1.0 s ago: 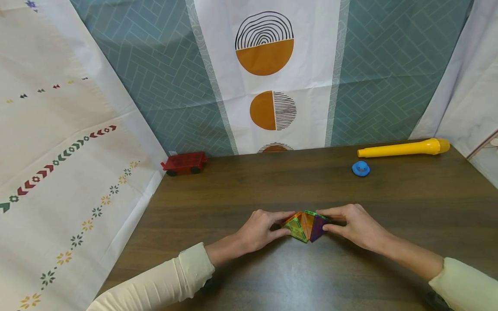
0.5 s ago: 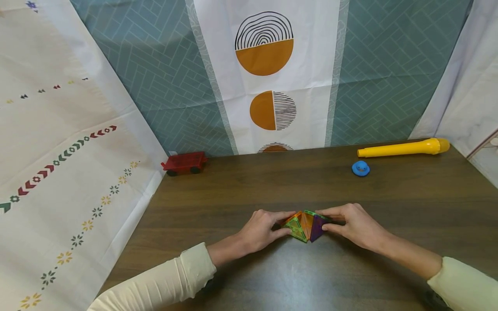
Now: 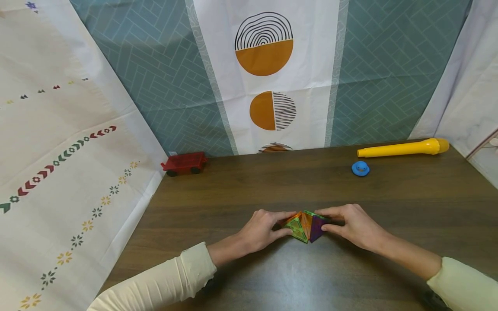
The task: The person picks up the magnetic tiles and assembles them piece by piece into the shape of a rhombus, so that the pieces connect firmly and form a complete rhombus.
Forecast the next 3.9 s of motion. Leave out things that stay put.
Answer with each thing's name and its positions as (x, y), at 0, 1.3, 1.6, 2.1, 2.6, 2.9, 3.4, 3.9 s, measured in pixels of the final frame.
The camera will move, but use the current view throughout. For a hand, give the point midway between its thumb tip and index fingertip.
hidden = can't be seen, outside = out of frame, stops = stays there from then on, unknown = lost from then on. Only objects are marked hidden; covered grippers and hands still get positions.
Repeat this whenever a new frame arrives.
right hand: (316, 221) (309, 222) (305, 224) (305, 224) (304, 223) (305, 223) (306, 221) (321, 216)

